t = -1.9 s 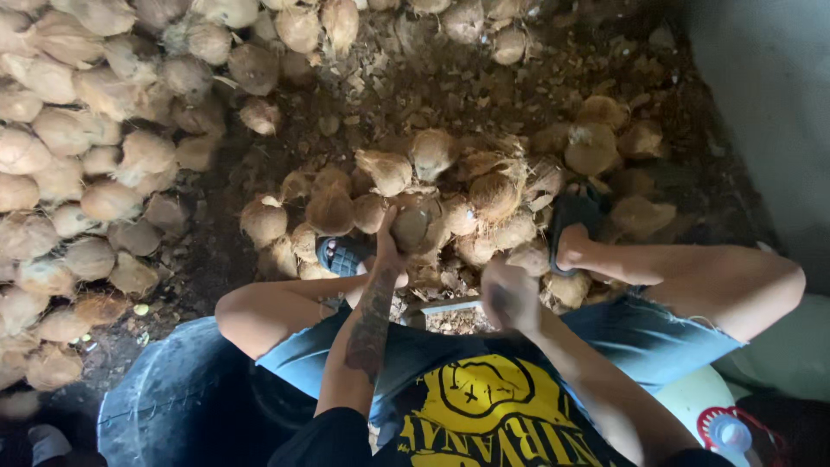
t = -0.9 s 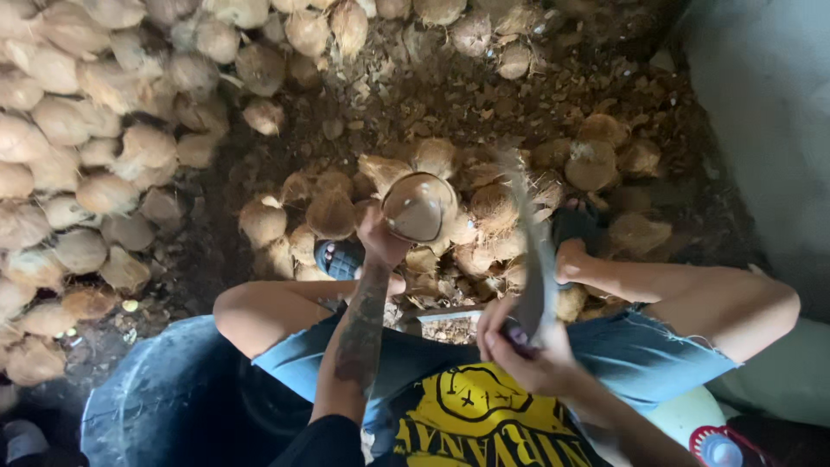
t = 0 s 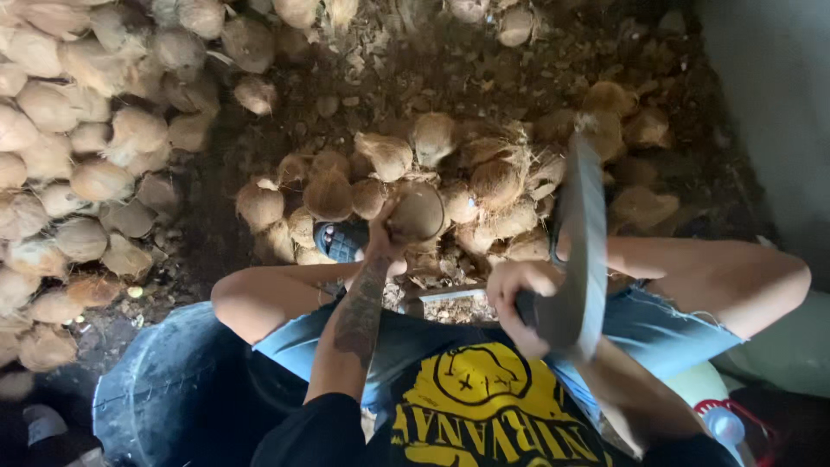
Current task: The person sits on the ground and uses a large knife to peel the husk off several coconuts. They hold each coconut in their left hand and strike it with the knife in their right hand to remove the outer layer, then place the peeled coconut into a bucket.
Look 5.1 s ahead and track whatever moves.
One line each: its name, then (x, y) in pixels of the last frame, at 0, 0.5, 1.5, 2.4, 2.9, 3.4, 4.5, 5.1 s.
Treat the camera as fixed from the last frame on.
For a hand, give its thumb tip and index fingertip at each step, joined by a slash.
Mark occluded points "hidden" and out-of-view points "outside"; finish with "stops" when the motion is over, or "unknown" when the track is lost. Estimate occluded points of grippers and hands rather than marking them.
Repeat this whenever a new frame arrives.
brown coconut: (415, 211) (419, 206) (430, 215) (419, 222) (411, 219) (411, 215) (412, 218) (422, 236)
large curved knife: (581, 253) (465, 238) (469, 236) (555, 255) (508, 213) (450, 245) (550, 238) (493, 224)
left hand: (390, 197)/(401, 201) (398, 195)/(408, 194) (412, 193)/(421, 207) (402, 203)/(425, 209) (387, 200)/(412, 201) (385, 194)/(413, 196) (392, 193)/(412, 195) (405, 205)/(407, 232)
right hand: (484, 294)/(495, 301) (471, 308)/(473, 302) (480, 294)/(483, 300) (484, 294)/(493, 298) (489, 279)/(494, 288) (471, 303)/(477, 288) (541, 268)/(530, 262) (486, 285)/(493, 302)

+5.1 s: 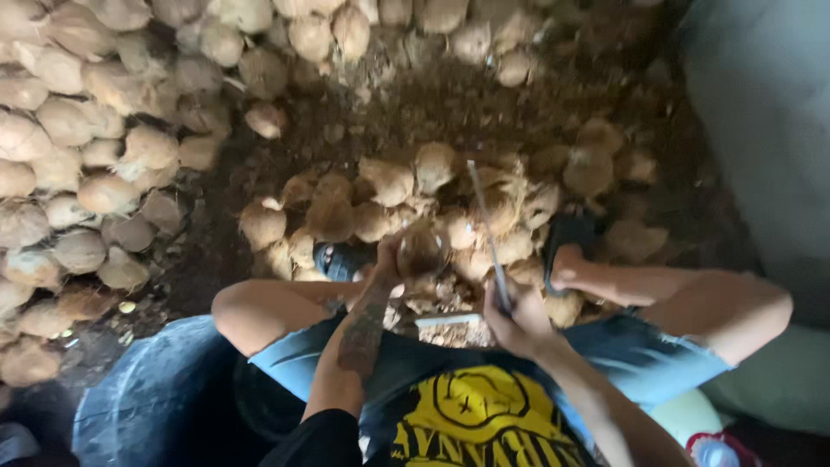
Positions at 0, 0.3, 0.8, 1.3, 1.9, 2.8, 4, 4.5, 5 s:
brown coconut: (421, 250) (416, 235) (416, 233) (424, 243) (412, 222) (411, 231) (413, 227) (316, 210) (159, 464)
large curved knife: (490, 240) (460, 268) (482, 291) (567, 285) (445, 252) (489, 228) (439, 258) (377, 230) (246, 430)
left hand: (406, 220)/(406, 246) (403, 212)/(421, 219) (391, 216)/(421, 220) (405, 219)/(428, 225) (388, 199)/(414, 201) (392, 208)/(408, 219) (394, 211)/(410, 220) (273, 219)/(299, 201) outside
right hand: (483, 300)/(489, 317) (474, 308)/(485, 309) (478, 290)/(474, 272) (487, 312)/(495, 315) (464, 315)/(468, 309) (478, 294)/(481, 292) (469, 295)/(469, 289) (421, 294)/(424, 294) (319, 434)/(324, 427)

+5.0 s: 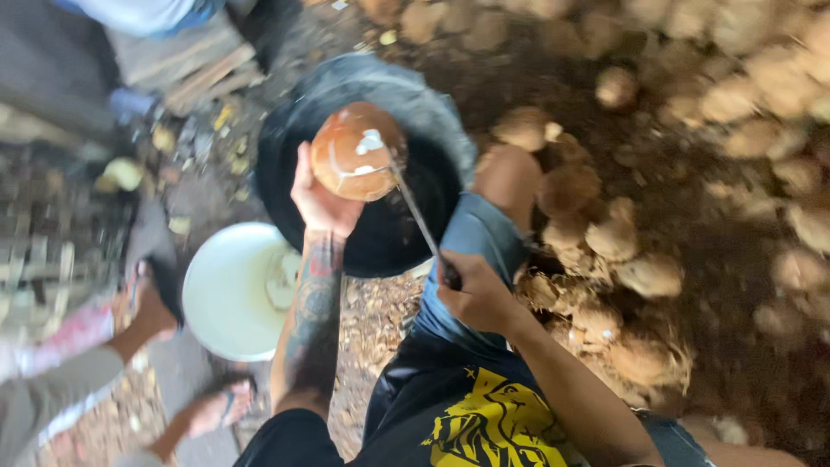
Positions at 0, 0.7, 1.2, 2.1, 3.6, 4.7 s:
brown coconut: (358, 152) (218, 268) (189, 280) (142, 274) (694, 233) (614, 285)
large curved knife: (420, 221) (304, 288) (279, 273) (291, 269) (653, 324) (607, 339)
left hand: (306, 153)/(340, 137) (180, 285)/(208, 257) (193, 292)/(166, 254) (182, 297)/(127, 246) (715, 209)/(678, 188) (626, 259)/(625, 281)
right hand: (439, 288)/(447, 291) (348, 331)/(360, 336) (309, 318)/(323, 327) (320, 297)/(342, 304) (642, 358)/(651, 362) (591, 380)/(595, 380)

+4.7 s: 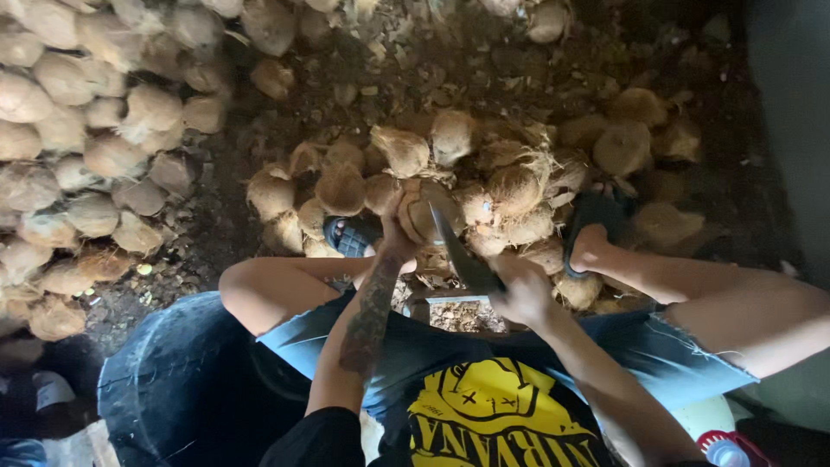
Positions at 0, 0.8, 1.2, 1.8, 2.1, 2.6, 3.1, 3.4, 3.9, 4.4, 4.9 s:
large curved knife: (462, 256) (524, 245) (488, 221) (477, 252) (525, 233) (464, 238) (470, 247) (504, 223) (494, 227) (464, 244) (473, 258)
left hand: (402, 195)/(429, 196) (393, 185)/(425, 188) (399, 197)/(426, 198) (395, 193)/(407, 206) (395, 194)/(408, 206) (410, 198)/(417, 208) (410, 198)/(417, 218) (407, 196)/(418, 202) (420, 196)/(432, 213) (417, 195)/(431, 213) (413, 198)/(426, 213)
right hand: (490, 293)/(494, 284) (505, 269)/(505, 282) (496, 273)/(502, 290) (480, 287)/(487, 291) (493, 278)/(499, 307) (476, 293)/(485, 298) (480, 285)/(488, 296) (492, 274)/(495, 278) (492, 293)/(496, 298) (480, 309)/(490, 318) (474, 294)/(495, 309)

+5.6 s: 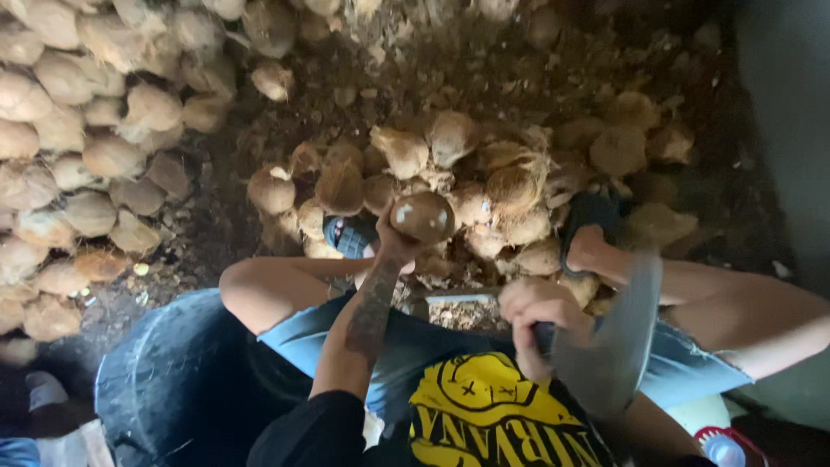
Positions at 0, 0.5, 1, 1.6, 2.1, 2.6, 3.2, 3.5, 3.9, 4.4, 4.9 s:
brown coconut: (423, 218) (427, 220) (420, 224) (411, 212) (421, 225) (423, 210) (418, 212) (432, 229) (434, 228) (436, 238) (430, 233)
large curved knife: (612, 340) (514, 246) (485, 255) (488, 249) (487, 254) (482, 251) (490, 226) (442, 276) (456, 257) (512, 245) (469, 269)
left hand: (392, 207)/(417, 206) (393, 206)/(422, 205) (384, 205)/(414, 199) (382, 197)/(416, 193) (390, 199)/(419, 199) (388, 198)/(415, 206) (378, 195)/(411, 197) (410, 210)/(416, 217) (427, 205)/(416, 208) (413, 212)/(423, 230) (428, 211)/(424, 207)
right hand: (510, 318)/(510, 326) (491, 286)/(496, 321) (492, 307)/(498, 308) (492, 294)/(491, 296) (488, 300)/(491, 304) (477, 291)/(481, 280) (498, 285)/(508, 281) (478, 323)/(485, 290) (488, 303)/(489, 292) (505, 300)/(507, 300) (493, 305)/(499, 298)

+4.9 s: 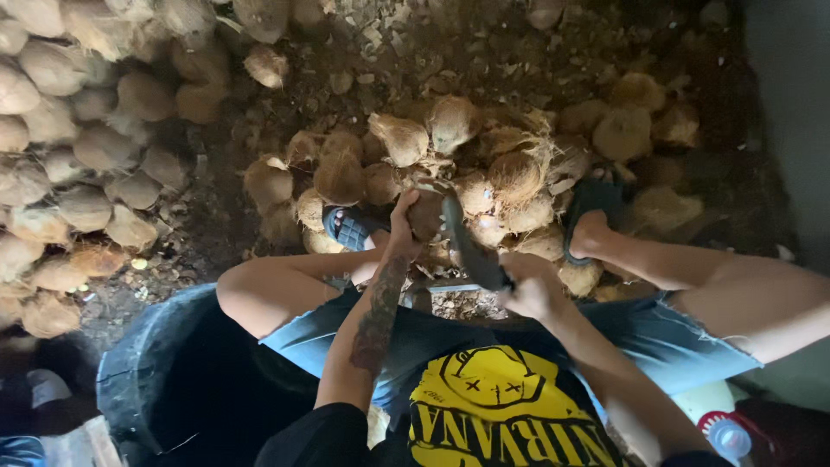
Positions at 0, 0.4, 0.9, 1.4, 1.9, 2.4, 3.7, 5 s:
brown coconut: (428, 213) (430, 207) (414, 220) (424, 210) (408, 205) (401, 203) (115, 345) hidden
large curved knife: (468, 249) (453, 249) (480, 246) (448, 255) (486, 151) (480, 134) (357, 305) hidden
left hand: (425, 190)/(422, 186) (416, 184)/(422, 182) (396, 189)/(431, 194) (398, 193)/(420, 188) (378, 186)/(399, 185) (373, 189)/(394, 186) outside (262, 452)/(224, 457)
right hand: (493, 284)/(499, 278) (486, 288)/(488, 271) (484, 280)/(497, 281) (481, 285)/(485, 274) (475, 206)/(489, 184) (464, 177)/(480, 163) (152, 346)/(75, 332) (267, 314)/(258, 312)

